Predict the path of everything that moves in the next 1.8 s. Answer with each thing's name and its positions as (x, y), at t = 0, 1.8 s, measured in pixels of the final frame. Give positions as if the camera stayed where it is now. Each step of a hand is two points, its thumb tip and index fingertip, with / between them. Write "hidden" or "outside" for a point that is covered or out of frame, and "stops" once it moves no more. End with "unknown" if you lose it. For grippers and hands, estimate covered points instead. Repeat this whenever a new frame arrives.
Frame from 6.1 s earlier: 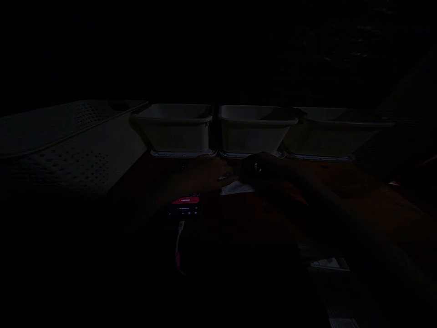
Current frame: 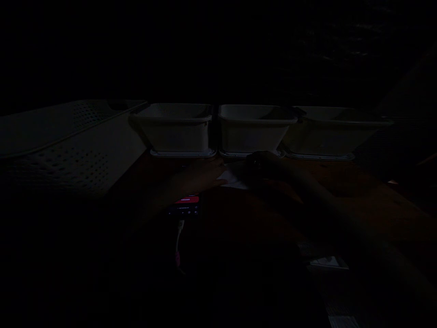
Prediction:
left hand: (225, 181)/(230, 170) (216, 166)/(220, 166)
right hand: (252, 168)/(247, 171) (244, 165)/(238, 162)

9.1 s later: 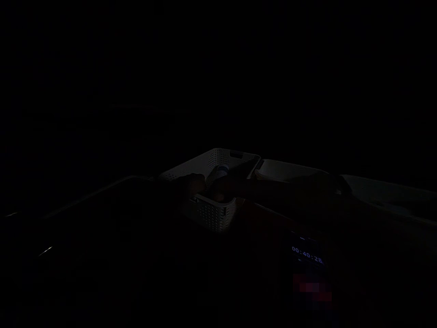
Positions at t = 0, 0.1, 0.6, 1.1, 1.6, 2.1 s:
small white fabric piece: hidden hidden hidden (240, 174) (381, 243) (357, 230)

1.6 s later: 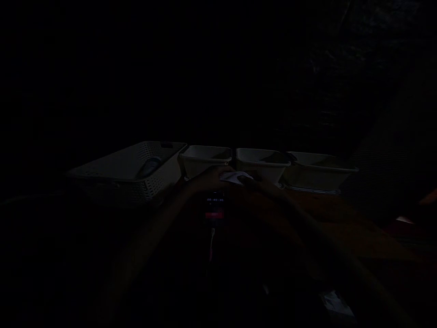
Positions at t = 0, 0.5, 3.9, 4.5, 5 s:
small white fabric piece: (236, 177) (240, 178) (251, 205) (250, 205) (247, 204)
left hand: (234, 186)/(237, 176) (244, 181)/(244, 178) (243, 211)/(246, 200) (243, 209)/(249, 198) (243, 209)/(250, 197)
right hand: (238, 178)/(239, 183) (253, 179)/(252, 180) unknown

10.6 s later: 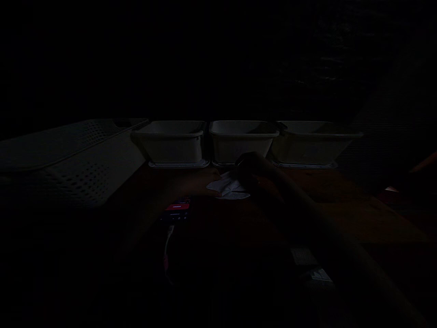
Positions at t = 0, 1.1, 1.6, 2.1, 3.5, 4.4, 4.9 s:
right hand: (235, 166)/(237, 164) (239, 172)/(237, 169) (245, 170)/(239, 168) (246, 171)/(241, 170) (254, 176)/(256, 178) (245, 173)/(240, 169) unknown

